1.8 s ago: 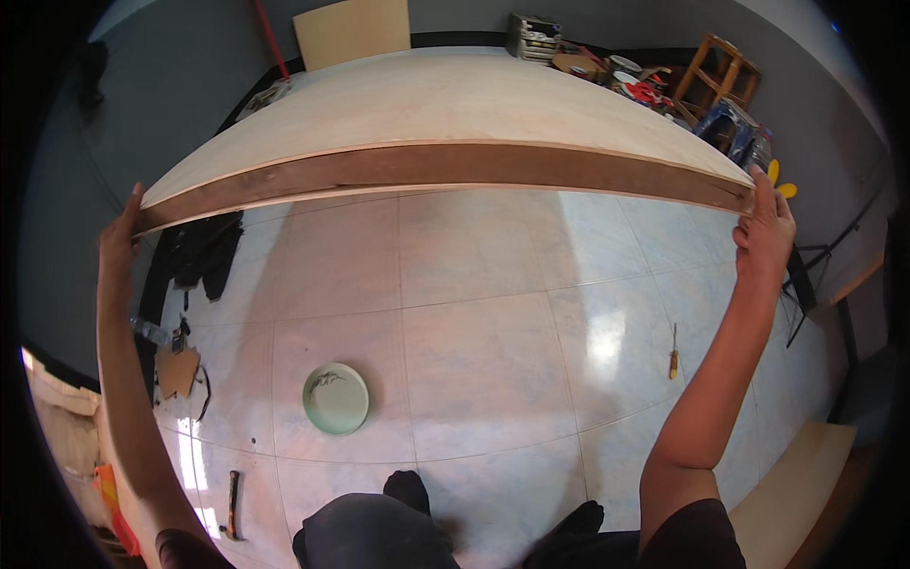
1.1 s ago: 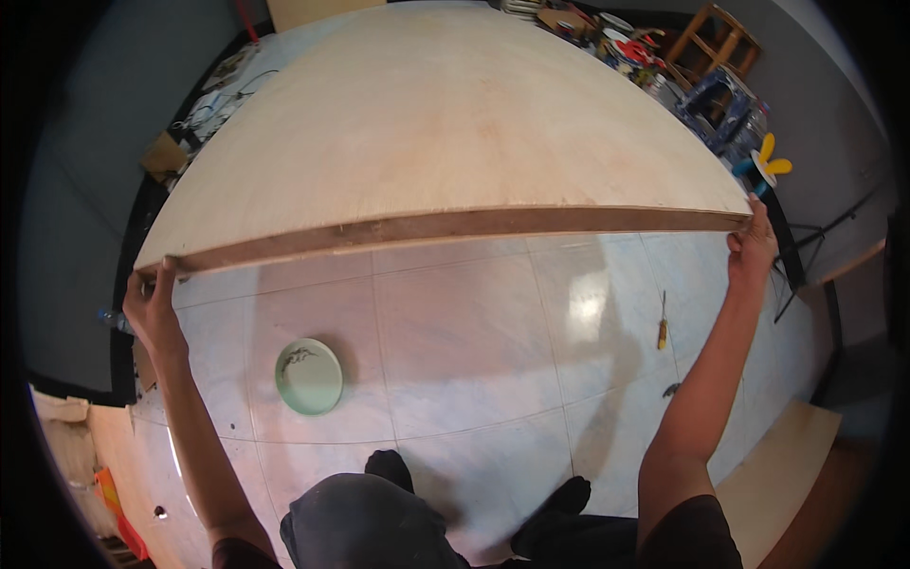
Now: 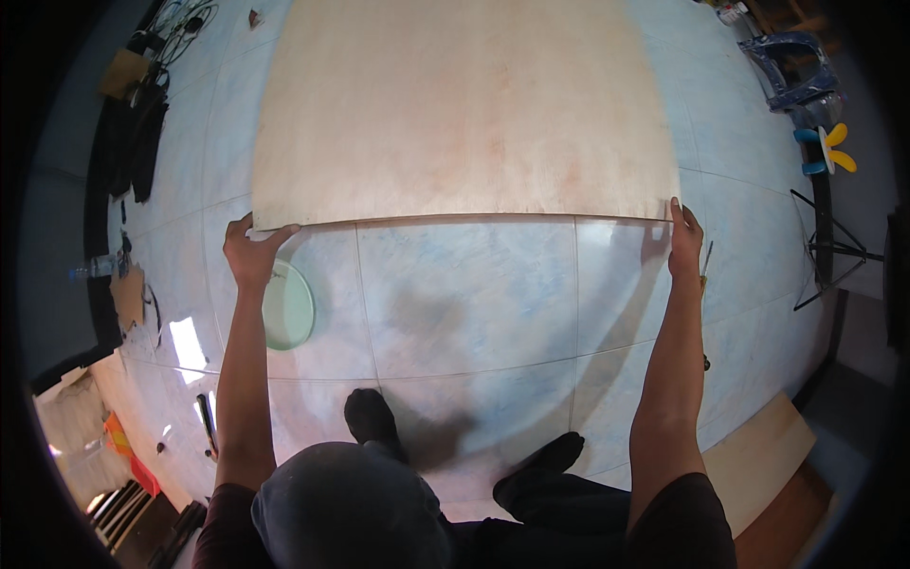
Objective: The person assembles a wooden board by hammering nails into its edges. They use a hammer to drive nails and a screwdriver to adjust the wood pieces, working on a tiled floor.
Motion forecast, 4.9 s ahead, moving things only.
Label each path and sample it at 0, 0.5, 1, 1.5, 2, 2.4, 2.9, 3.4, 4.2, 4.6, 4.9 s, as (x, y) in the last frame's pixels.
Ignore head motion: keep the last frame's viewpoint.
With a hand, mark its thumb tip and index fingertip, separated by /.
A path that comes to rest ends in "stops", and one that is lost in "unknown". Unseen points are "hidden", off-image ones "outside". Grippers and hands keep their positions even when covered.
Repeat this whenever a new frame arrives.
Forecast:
large plywood board: (462, 97) (450, 104) (468, 55) stops
small metal nail: hidden hidden hidden (277, 270) hidden hidden hidden (367, 207) (373, 210) stops
left hand: (293, 229)/(261, 214) (269, 232)/(248, 221) (286, 273)/(279, 270) (286, 265)/(283, 264) (323, 222)/(319, 219) (335, 204)/(334, 198) (362, 206)/(358, 189) (365, 208)/(366, 197) (371, 211)/(373, 206) (371, 211)/(371, 199) (374, 216)/(370, 194)
right hand: (672, 200)/(677, 207) (655, 187)/(679, 196) (589, 149)/(604, 139) (629, 276)/(625, 238) (428, 246)/(418, 199) (426, 231)/(414, 193) (426, 236)/(415, 196) (433, 243)/(417, 201) (432, 250)/(421, 204) stops

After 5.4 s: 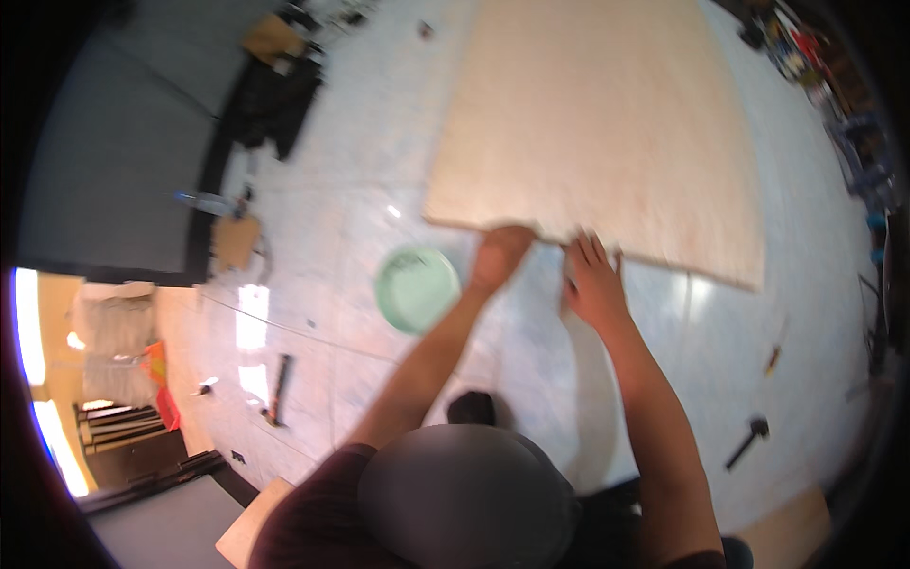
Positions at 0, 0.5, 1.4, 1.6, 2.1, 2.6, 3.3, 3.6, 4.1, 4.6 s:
black-handled claw hammer: (748, 441) (748, 441) (749, 433) (754, 435) (791, 395) hidden (657, 250) (636, 306) (593, 320) (596, 288)
small metal nail: hidden hidden hidden hidden hidden hidden (543, 225) (560, 233) stops
left hand: (526, 244)/(530, 234) (527, 244)/(540, 234) (605, 158)/(607, 154) (566, 204)/(572, 200) (535, 196)/(543, 190) (573, 209)/(577, 198) (545, 228)/(547, 219) (555, 239)/(556, 233) (549, 236)/(552, 230) (554, 237)/(547, 217)
right hand: (572, 283)/(574, 242) (734, 341)/(748, 291) (740, 418)/(752, 438) (728, 440)/(737, 445) (787, 394)/(782, 409) unknown

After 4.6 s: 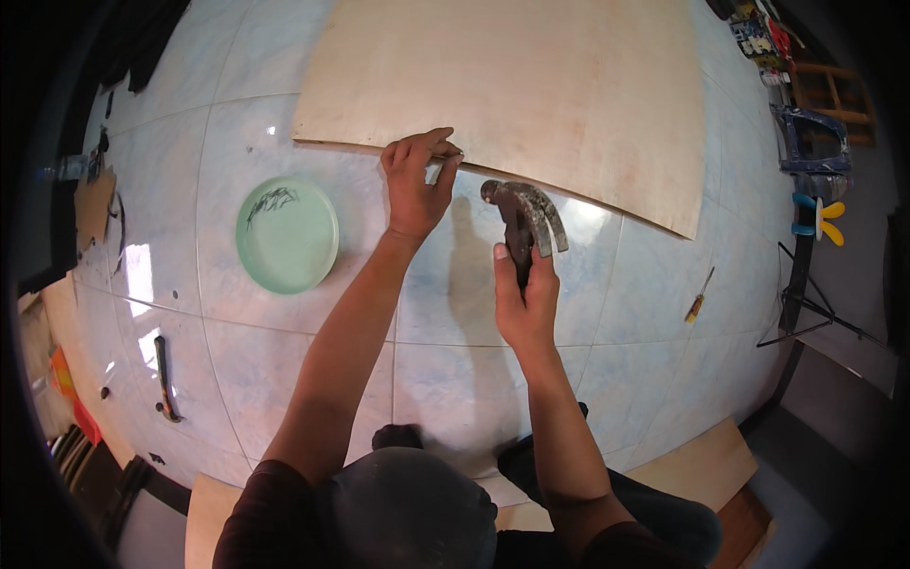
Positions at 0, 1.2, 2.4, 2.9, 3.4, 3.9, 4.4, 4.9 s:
black-handled claw hammer: (519, 230) (497, 184) (493, 171) (491, 170) (497, 171) (518, 169) (502, 192) (490, 188)
left hand: (456, 158)/(450, 133) (456, 162)/(454, 126) (456, 161)/(451, 122) (457, 162)/(452, 123) (455, 164)/(450, 122) (462, 101)/(433, 42) unknown
right hand: (496, 251)/(512, 231) (477, 202)/(493, 193) (476, 192)/(494, 179) (475, 191)/(491, 181) (480, 194)/(496, 178) (499, 191)/(514, 180) (478, 210)/(491, 205) (472, 205)/(482, 201)

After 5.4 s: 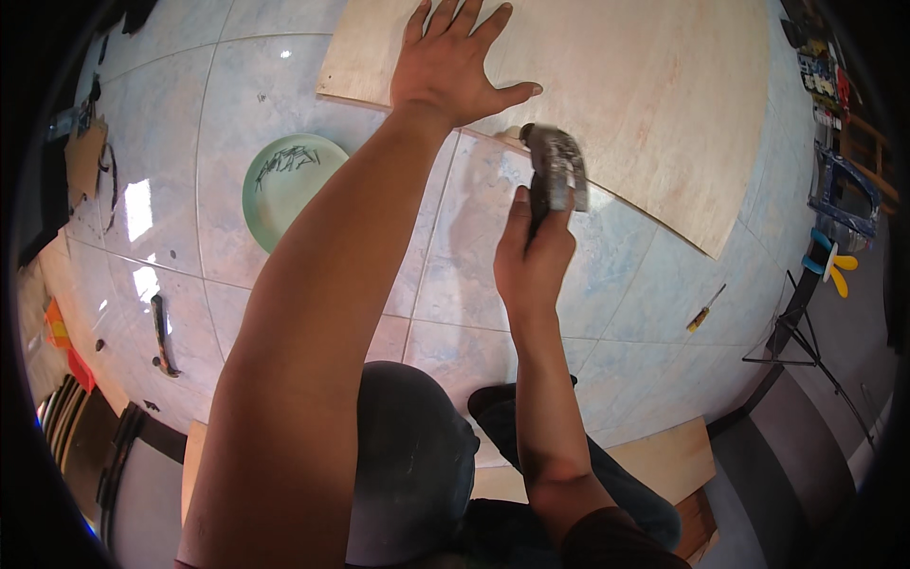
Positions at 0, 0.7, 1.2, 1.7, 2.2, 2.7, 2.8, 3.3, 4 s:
black-handled claw hammer: (550, 178) (555, 181) (537, 175) (562, 164) (542, 174) (608, 227) (580, 243) (562, 266) (551, 254)
right hand: (522, 193)/(530, 191) (524, 198)/(539, 185) (515, 193)/(534, 181) (527, 181)/(550, 168) (517, 197)/(534, 181) (588, 229)/(597, 228) (570, 249)/(584, 252) (552, 274)/(569, 274) (541, 268)/(561, 268)

